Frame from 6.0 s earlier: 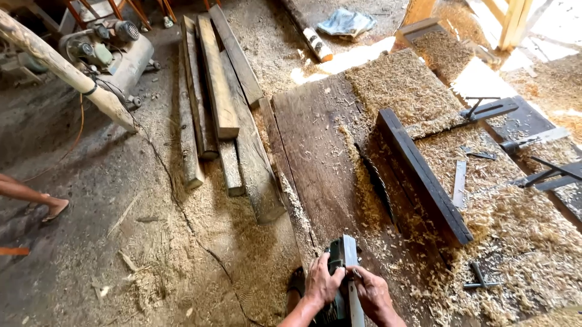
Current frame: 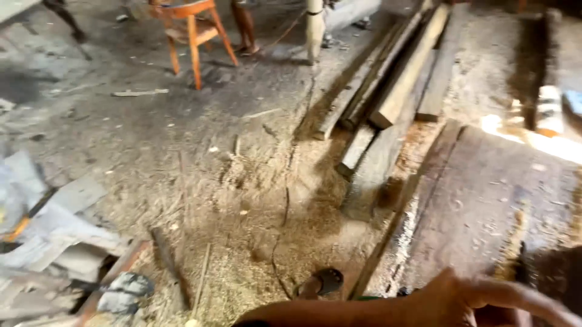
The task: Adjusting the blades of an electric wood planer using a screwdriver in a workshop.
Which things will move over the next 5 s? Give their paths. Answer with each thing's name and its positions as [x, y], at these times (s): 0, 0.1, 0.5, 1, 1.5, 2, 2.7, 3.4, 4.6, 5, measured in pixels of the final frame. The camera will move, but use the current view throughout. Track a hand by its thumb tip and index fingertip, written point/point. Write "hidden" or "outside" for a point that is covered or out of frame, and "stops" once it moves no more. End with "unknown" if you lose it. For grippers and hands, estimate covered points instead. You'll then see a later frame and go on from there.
green electric wood planer: hidden hidden [402, 309] [387, 312] [388, 304] [396, 300] [393, 307] [390, 301] [390, 302] [385, 302]
small metal screwdriver: hidden hidden outside outside hidden hidden hidden [397, 315] outside [410, 299]
left hand: [464, 326]/[448, 293] [440, 312]/[430, 294] [399, 286]/[392, 265] [396, 301]/[383, 266] [393, 301]/[382, 266] [401, 293]/[385, 258] [397, 289]/[387, 254] [391, 301]/[383, 261] [391, 292]/[383, 273] [386, 297]/[380, 267]

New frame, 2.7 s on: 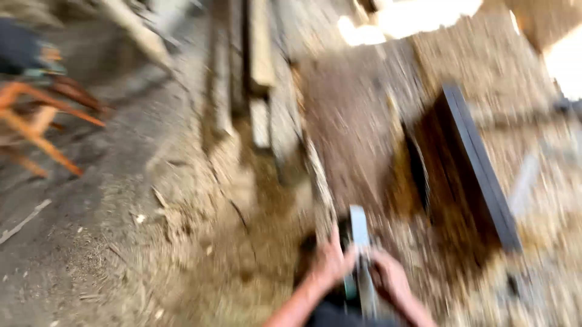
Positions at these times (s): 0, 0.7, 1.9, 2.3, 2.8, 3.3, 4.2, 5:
small metal screwdriver: hidden [363, 261] [387, 259] [365, 242] [355, 254] [356, 260] [356, 261] hidden
left hand: [352, 241]/[329, 217] [348, 258]/[328, 227] [345, 250]/[335, 235] [345, 255]/[331, 232] [347, 256]/[329, 230] [348, 257]/[329, 232] [347, 255]/[331, 231] [350, 258]/[334, 231]
right hand: [369, 257]/[362, 241] [372, 269]/[360, 254] [389, 256]/[387, 250] [370, 224]/[366, 222] [378, 210]/[365, 227] [377, 217]/[370, 231] [373, 220]/[370, 225] [362, 205]/[360, 219]

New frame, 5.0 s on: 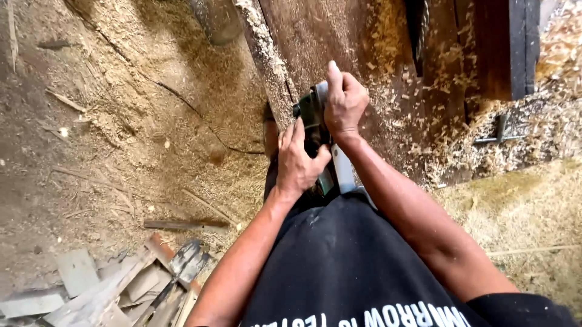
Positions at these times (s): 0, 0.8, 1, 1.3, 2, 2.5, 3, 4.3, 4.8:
green electric wood planer: [323, 142] [318, 144] [319, 143] [319, 149] [319, 152] [319, 150] [320, 152] [315, 158] [319, 165]
left hand: [325, 149]/[298, 118] [325, 146]/[292, 121] [324, 146]/[292, 120] [327, 148]/[293, 123] [327, 150]/[297, 129] [329, 148]/[301, 129] [331, 149]/[303, 128] [324, 164]/[301, 134] [322, 163]/[291, 136]
right hand: [331, 68]/[330, 89] [348, 81]/[343, 105] [336, 70]/[332, 97] [319, 69]/[325, 93] [314, 76]/[321, 97] [309, 82]/[319, 103] [309, 84]/[319, 104] [303, 103]/[314, 119] [309, 102]/[301, 99]

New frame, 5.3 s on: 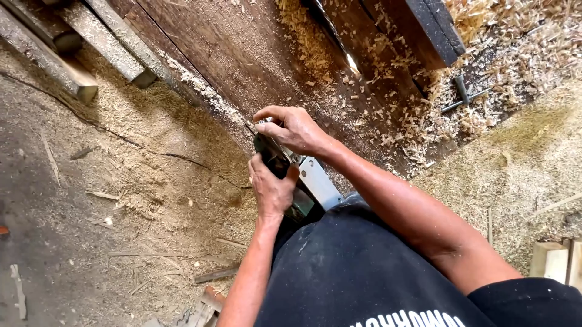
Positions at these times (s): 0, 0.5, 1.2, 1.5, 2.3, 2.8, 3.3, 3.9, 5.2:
green electric wood planer: [296, 172] [296, 172] [296, 171] [294, 167] [291, 161] [289, 160] [291, 154] stops
small metal screwdriver: [281, 145] [280, 144] hidden hidden [300, 147] [299, 148] [301, 147] hidden [310, 119]
left hand: [295, 165]/[261, 152] [287, 165]/[264, 150] [291, 167]/[269, 151] [290, 163]/[259, 150] [292, 162]/[264, 151] [292, 161]/[264, 149] [293, 158]/[262, 146] [294, 157]/[270, 143] [288, 147]/[267, 138]
right hand: [259, 129]/[255, 120] [260, 126]/[257, 118] [262, 119]/[265, 117] [300, 77]/[298, 88] [288, 84]/[296, 108] [302, 84]/[303, 104] [305, 81]/[304, 97] [286, 125]/[291, 135] [297, 88]/[300, 95]

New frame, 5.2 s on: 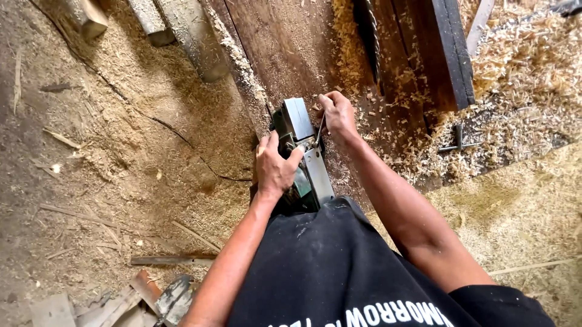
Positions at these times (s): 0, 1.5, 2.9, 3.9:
small metal screwdriver: [321, 126] [317, 121] hidden [313, 138]
right hand: [320, 94]/[318, 101] [322, 97]/[321, 91] [319, 170]/[313, 166] [329, 83]/[319, 102]

